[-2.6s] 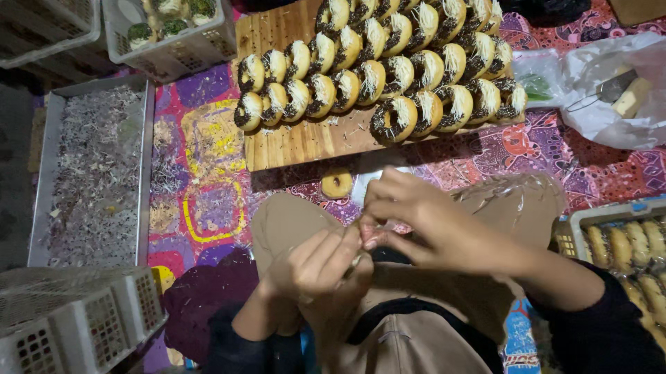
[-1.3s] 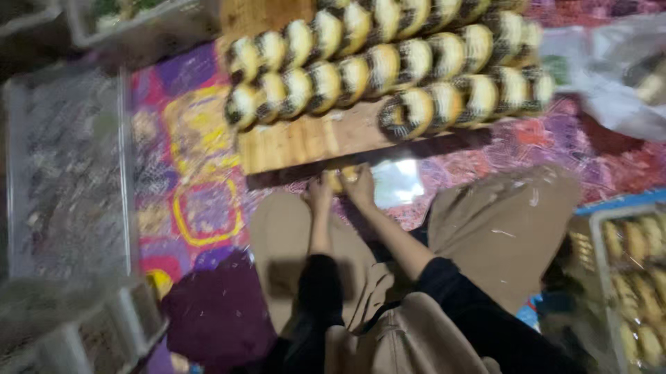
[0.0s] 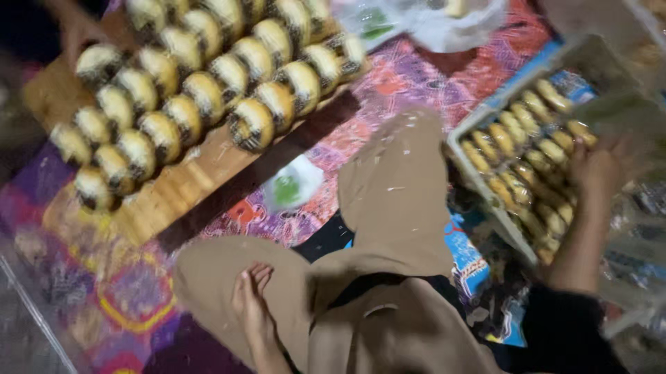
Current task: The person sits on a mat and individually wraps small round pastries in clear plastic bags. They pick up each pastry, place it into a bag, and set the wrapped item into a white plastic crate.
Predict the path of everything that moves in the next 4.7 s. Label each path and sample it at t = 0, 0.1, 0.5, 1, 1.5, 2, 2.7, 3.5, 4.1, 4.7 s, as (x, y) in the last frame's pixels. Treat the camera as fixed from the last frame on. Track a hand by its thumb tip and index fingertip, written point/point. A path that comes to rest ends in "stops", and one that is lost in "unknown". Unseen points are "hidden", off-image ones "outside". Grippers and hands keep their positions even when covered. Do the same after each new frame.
chocolate and cheese donut: (251, 124) (251, 124) (251, 124) (251, 124) (251, 124) (245, 114) (214, 194) (200, 199) (234, 223) (237, 246)
clear bag with green print: hidden hidden (303, 181) (293, 180) (307, 168) (206, 201) (223, 187) (205, 197) (253, 217) (244, 236)
left hand: (245, 273)/(257, 263) (243, 272)/(254, 262) (252, 290)/(262, 281) (275, 228)/(275, 223) (307, 188)/(287, 163) (177, 205)/(187, 192) (208, 182)/(212, 162) (229, 198)/(223, 163) (258, 243)/(250, 235) (205, 205)/(212, 205)
right hand: (568, 134)/(596, 129) (452, 136)/(466, 125) (306, 163)/(310, 162) (293, 163)/(294, 162) (320, 185)/(316, 160) (276, 127)/(253, 77) (249, 203)/(242, 162) (243, 204)/(222, 181) (277, 221)/(259, 217) (296, 198)/(259, 162)

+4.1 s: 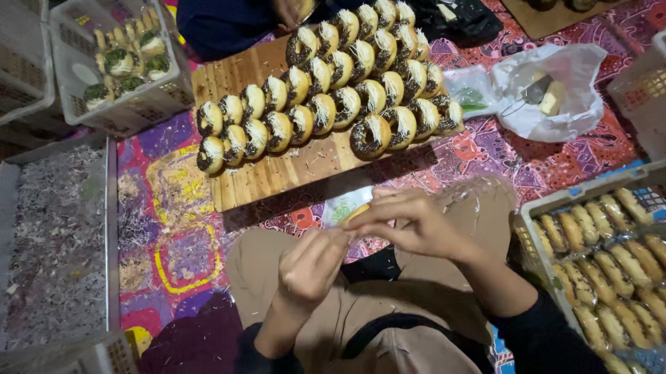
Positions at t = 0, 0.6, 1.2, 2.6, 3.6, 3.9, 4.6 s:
chocolate and cheese donut: (356, 214) (317, 244) (296, 218) hidden (298, 204) (298, 204) hidden
chocolate and cheese donut: (370, 136) (370, 136) (370, 136) (352, 160) (338, 228) (362, 235) (300, 236)
clear bag with green print: (352, 219) (317, 241) (296, 221) hidden (298, 204) (298, 204) hidden
clear bag with green print: hidden hidden (341, 213) (287, 192) (339, 225) (366, 229) (304, 240)
left hand: (345, 244)/(343, 234) (292, 205)/(295, 207) (282, 232)/(275, 235) (254, 195)/(275, 176) (323, 217)/(312, 206) (350, 224)/(344, 218) (280, 216)/(278, 219)
right hand: (369, 228)/(355, 221) (363, 222)/(341, 183) (344, 204)/(354, 199) (353, 185)/(367, 126) (347, 230)/(323, 191) (372, 208)/(357, 181) (322, 227)/(320, 220)

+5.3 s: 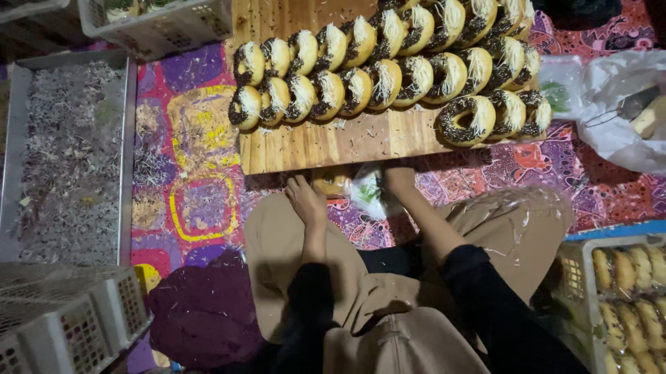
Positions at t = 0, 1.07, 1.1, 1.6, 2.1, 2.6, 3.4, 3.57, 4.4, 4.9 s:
chocolate and cheese donut: (465, 121) (465, 121) (465, 121) (448, 123) (413, 173) (373, 157) (427, 221) (420, 241) (316, 248) (333, 183)
clear bag with green print: (370, 190) (456, 202) (421, 194) (345, 151) (355, 163) (369, 154) (424, 225) (416, 245) (318, 249) (333, 183)
left hand: (313, 184)/(303, 180) (404, 189)/(404, 152) (389, 184)/(398, 148) (320, 147)/(338, 135) (351, 167)/(345, 134) (367, 166)/(368, 135) (405, 246)/(403, 241) (408, 244)/(394, 245) (294, 262)/(288, 267) (326, 190)/(318, 184)
right hand: (386, 174)/(387, 165) (425, 206)/(421, 172) (413, 214)/(402, 180) (446, 143)/(463, 92) (409, 193)/(449, 142) (396, 189)/(439, 130) (438, 243)/(429, 227) (417, 256)/(413, 246) (345, 244)/(345, 254) (385, 176)/(385, 166)

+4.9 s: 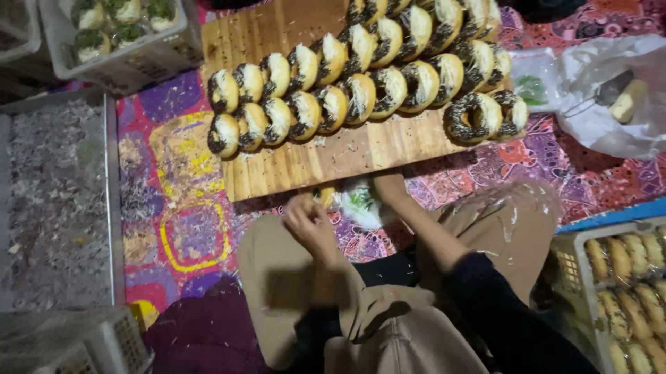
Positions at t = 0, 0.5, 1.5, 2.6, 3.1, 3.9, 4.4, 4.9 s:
chocolate and cheese donut: (472, 117) (472, 117) (456, 137) (422, 279) (430, 260) (379, 278) (350, 294) (335, 316)
clear bag with green print: (362, 199) (425, 212) (332, 172) (417, 251) (412, 232) (380, 257) (363, 276) (355, 295)
left hand: (316, 204)/(307, 199) (424, 206)/(419, 197) (306, 162)/(321, 146) (403, 222)/(392, 218) (406, 257)/(403, 255) (373, 295)/(379, 275) (359, 313)/(363, 307) (344, 318)/(336, 319)
right hand: (375, 183)/(373, 173) (433, 222)/(425, 212) (438, 164)/(472, 92) (436, 230)/(417, 190) (425, 259)/(415, 246) (408, 299)/(395, 278) (403, 303)/(387, 297) (517, 198)/(511, 164)

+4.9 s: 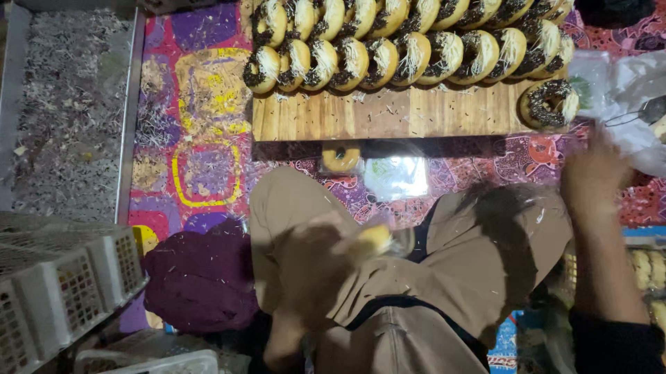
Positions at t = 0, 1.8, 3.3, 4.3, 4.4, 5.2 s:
chocolate and cheese donut: (340, 157) outside hidden hidden hidden hidden
chocolate and cheese donut: (371, 242) outside hidden hidden hidden hidden
chocolate and cheese donut: (548, 104) (548, 104) (548, 104) (586, 68) (563, 87) (452, 151)
clear bag with green print: (341, 159) outside hidden hidden hidden hidden
clear bag with green print: (377, 242) outside hidden hidden hidden hidden
clear bag with green print: hidden (506, 215) (401, 155) (403, 138) (400, 119) (404, 118)
left hand: (362, 261)/(354, 260) (501, 284)/(509, 242) (396, 157)/(389, 151) (366, 125)/(384, 120) (366, 119)/(387, 113) (363, 122)/(384, 99)
right hand: (541, 195)/(544, 161) outside (405, 174)/(401, 167) (562, 97)/(646, 27) (551, 122)/(645, 42) (443, 167)/(515, 99)

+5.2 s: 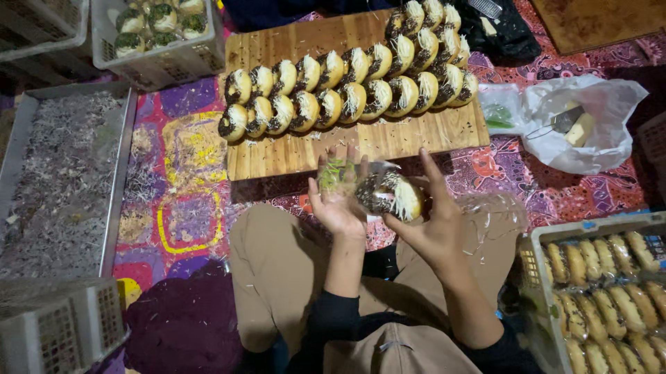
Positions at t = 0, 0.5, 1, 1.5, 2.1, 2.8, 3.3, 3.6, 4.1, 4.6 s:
chocolate and cheese donut: (390, 196) (356, 182) (391, 253) (379, 216) (293, 220) (293, 195) (293, 195) (293, 195) (293, 195) hidden
chocolate and cheese donut: (232, 122) (232, 122) (232, 122) (232, 122) (232, 122) (232, 122) (232, 122) (232, 122) (226, 122) (245, 200)
clear bag with green print: (341, 175) (349, 180) (390, 248) (377, 221) (292, 220) (293, 196) (293, 196) (293, 196) (293, 196) hidden
clear bag with green print: hidden hidden hidden hidden (353, 201) (352, 212) (389, 212) (288, 207) (191, 213) (236, 201)
left hand: (310, 180)/(326, 158) (358, 185)/(367, 146) (374, 212)/(381, 209) (369, 243)/(366, 233) (273, 227)/(266, 234) (340, 199)/(336, 202) (395, 218)/(396, 202) (256, 191)/(270, 182) (170, 223)/(189, 201) (225, 207)/(225, 175)
right hand: (385, 211)/(426, 150) (383, 205)/(426, 153) (400, 236)/(387, 202) (398, 236)/(392, 227) (322, 216)/(322, 222) (360, 200)/(360, 189) (381, 216)/(369, 193) (290, 246)/(276, 216) (222, 140)/(243, 107) (256, 232)/(247, 181)

